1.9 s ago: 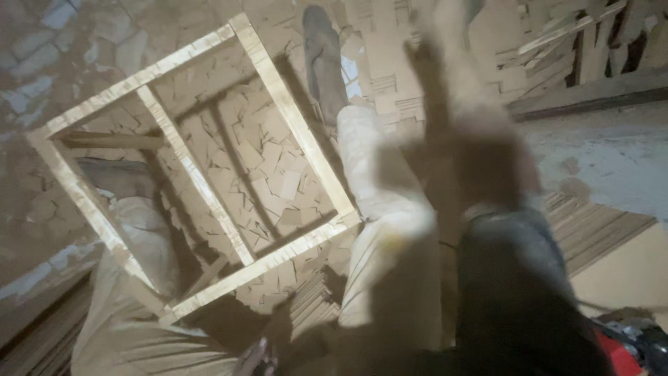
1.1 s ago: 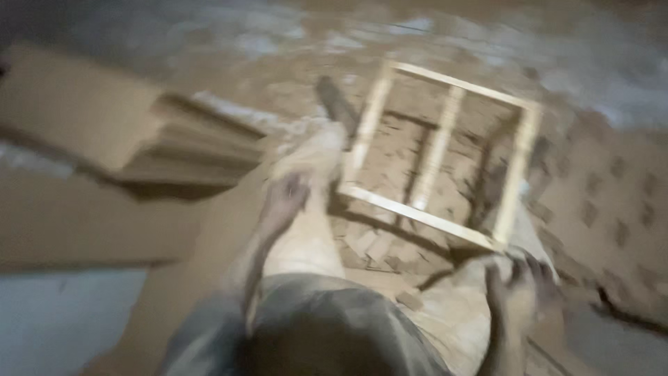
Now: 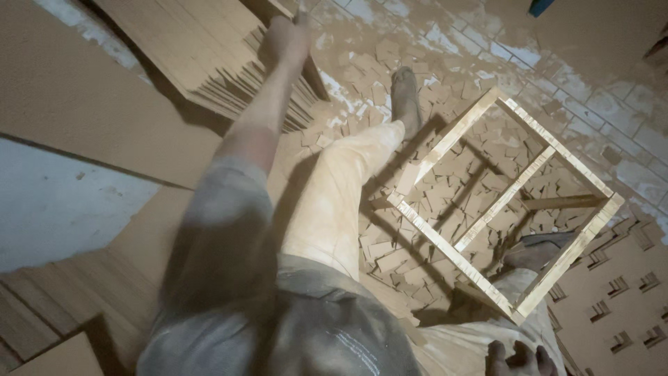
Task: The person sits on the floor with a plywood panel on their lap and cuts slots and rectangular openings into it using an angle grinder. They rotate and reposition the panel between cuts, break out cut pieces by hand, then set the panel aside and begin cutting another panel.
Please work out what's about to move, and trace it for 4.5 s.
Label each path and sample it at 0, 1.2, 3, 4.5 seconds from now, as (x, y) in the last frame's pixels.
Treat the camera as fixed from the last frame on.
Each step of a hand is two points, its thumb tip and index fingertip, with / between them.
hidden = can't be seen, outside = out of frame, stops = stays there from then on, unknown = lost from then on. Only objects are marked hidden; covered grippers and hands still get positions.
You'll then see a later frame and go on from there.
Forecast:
slotted plywood panel stack: (183, 37) (352, 112) (452, 103) (569, 200)
left hand: (304, 4)/(289, 24) (298, 179)/(285, 182) unknown
right hand: (486, 353)/(494, 338) (492, 346)/(510, 345) (646, 260)/outside (627, 322)/outside

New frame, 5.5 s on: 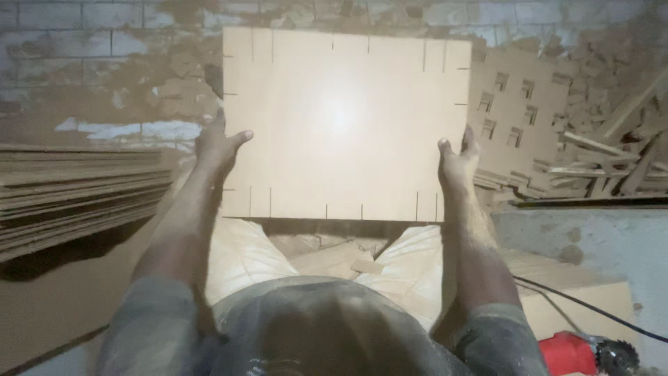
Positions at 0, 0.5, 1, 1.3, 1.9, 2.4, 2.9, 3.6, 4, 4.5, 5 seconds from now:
slotted plywood panel stack: (342, 125) (337, 133) (342, 154) (344, 158) (350, 146) (350, 146) (349, 139) (348, 140) (345, 141) (344, 138) (341, 137)
black binder clip: hidden hidden hidden hidden (347, 251) (346, 247) (411, 190) (456, 155) (452, 153) stops
left hand: (256, 128)/(230, 97) (244, 176)/(237, 166) (240, 220)/(227, 210) (247, 218)/(232, 202) (346, 246)/(348, 245) (345, 244)/(347, 245) (347, 236)/(341, 195) (341, 227)/(335, 191) (343, 225)/(337, 189) (341, 210)/(338, 194) (343, 213)/(347, 208)
right hand: (441, 135)/(456, 115) (429, 182)/(439, 164) (433, 228)/(443, 207) (429, 227)/(449, 204) (353, 251)/(351, 241) (351, 252)/(346, 244) (416, 187)/(415, 187) (464, 140)/(457, 150) (458, 144)/(453, 150) (412, 183)/(415, 176) (346, 223)/(342, 215)

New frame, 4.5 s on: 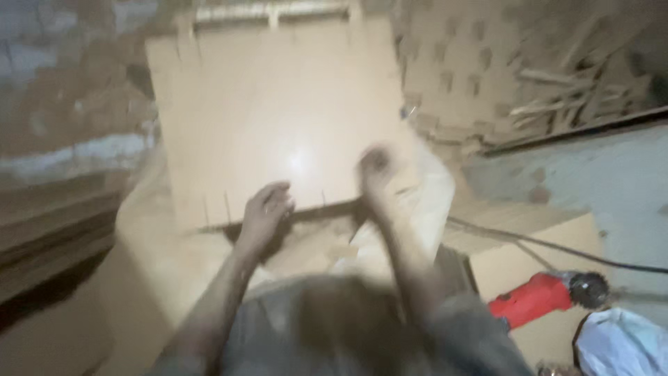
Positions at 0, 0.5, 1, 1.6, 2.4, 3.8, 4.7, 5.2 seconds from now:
slotted plywood panel stack: (282, 120) (279, 119) (279, 119) (278, 121) (277, 120) (281, 120) (292, 120) (299, 127)
red angle grinder: (543, 297) (543, 297) (543, 297) (543, 297) (543, 297) (543, 297) (544, 296) (578, 327)
black binder clip: hidden (299, 203) (241, 170) (135, 124) (164, 127) stops
left hand: (295, 199)/(290, 182) (296, 203)/(302, 195) (238, 170)/(239, 163) (124, 103)/(131, 110) (192, 153)/(148, 129) (199, 195)/(180, 174) (212, 199)/(192, 183) (231, 210)/(207, 196)
right hand: (362, 156)/(364, 148) (302, 212)/(297, 204) (273, 194)/(276, 162) (280, 200)/(277, 165) (291, 198)/(292, 164) (388, 165)/(404, 154) (499, 292)/(509, 309) (516, 317)/(534, 307)

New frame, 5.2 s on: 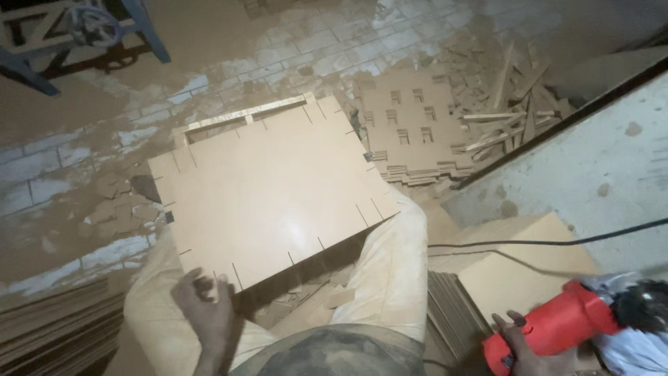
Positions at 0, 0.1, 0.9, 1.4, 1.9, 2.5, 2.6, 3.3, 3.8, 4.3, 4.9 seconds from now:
slotted plywood panel stack: (271, 194) (269, 194) (269, 194) (269, 194) (260, 193) (260, 191) (259, 190) (259, 190) (258, 191) (263, 201) (262, 202)
red angle grinder: (569, 322) (559, 329) (371, 239) (365, 215) (372, 157) (354, 140) (353, 140) (353, 139) (361, 150) (398, 199) (394, 202)
left hand: (227, 280)/(204, 272) (252, 275)/(241, 263) (365, 302)/(356, 258) (371, 275)/(360, 246) (317, 266)/(323, 218) (320, 266)/(319, 230) stops
right hand: (512, 328)/(528, 314) (506, 331)/(518, 305) (357, 254)/(360, 233) (352, 227)/(356, 204) (360, 170)/(361, 158) (346, 155)/(346, 138) (346, 155)/(347, 138) (348, 155)/(349, 145) (357, 164)/(356, 150) (393, 215)/(393, 201) (388, 221)/(390, 202)

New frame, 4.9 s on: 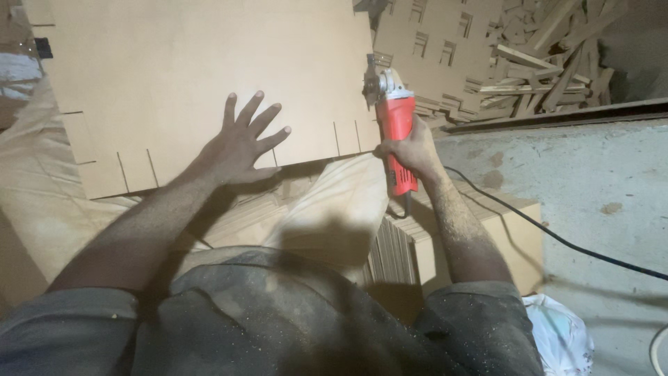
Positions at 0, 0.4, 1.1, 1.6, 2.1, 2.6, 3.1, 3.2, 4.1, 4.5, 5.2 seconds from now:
slotted plywood panel stack: (211, 65) (212, 66) (213, 64) (220, 54) (227, 68) (179, 96) (145, 99) (141, 101) (165, 99) (172, 97) (180, 115)
red angle grinder: (396, 127) (393, 127) (397, 145) (422, 152) (342, 181) (185, 122) (127, 81) (128, 80) (145, 93) (180, 135) (219, 199)
left hand: (280, 174)/(290, 128) (279, 177)/(290, 129) (283, 175)/(293, 128) (109, 156)/(86, 131) (159, 182)/(150, 160) (206, 210)/(212, 210) (215, 218)/(218, 224) (214, 219)/(217, 225) (216, 216)/(219, 221) (210, 208)/(215, 208) (224, 219)/(229, 225)
right hand: (379, 149)/(390, 126) (378, 149)/(391, 118) (382, 165)/(392, 140) (408, 173)/(415, 146) (325, 207)/(325, 180) (178, 150)/(179, 121) (109, 106)/(110, 79) (113, 110)/(116, 82) (128, 126)/(141, 106) (163, 158)/(164, 127) (209, 227)/(213, 191)

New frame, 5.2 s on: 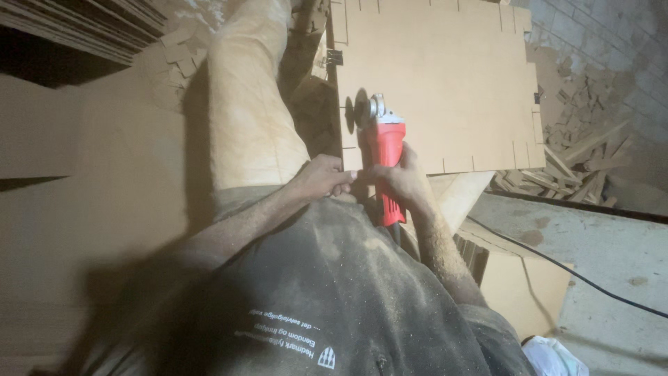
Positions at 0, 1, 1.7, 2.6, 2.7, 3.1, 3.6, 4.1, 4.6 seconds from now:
slotted plywood panel stack: (440, 81) (439, 80) (433, 70) stops
red angle grinder: (386, 153) (386, 170) (421, 139) (414, 122) (415, 121) (420, 128) (445, 131) (445, 131) (458, 141)
left hand: (356, 173)/(351, 181) (355, 173)/(354, 179) (315, 139)/(322, 155) (318, 141)/(328, 154) (319, 141)/(328, 153) (319, 139)/(329, 150) (316, 140)/(325, 153) (316, 139)/(327, 151) (316, 138)/(326, 147)
right hand: (371, 169)/(377, 146) (376, 187)/(374, 164) (405, 150)/(407, 135) (391, 131)/(399, 124) (389, 134)/(397, 120) (402, 140)/(417, 118) (429, 144)/(435, 126) (424, 142)/(436, 128) (437, 154)/(447, 134)

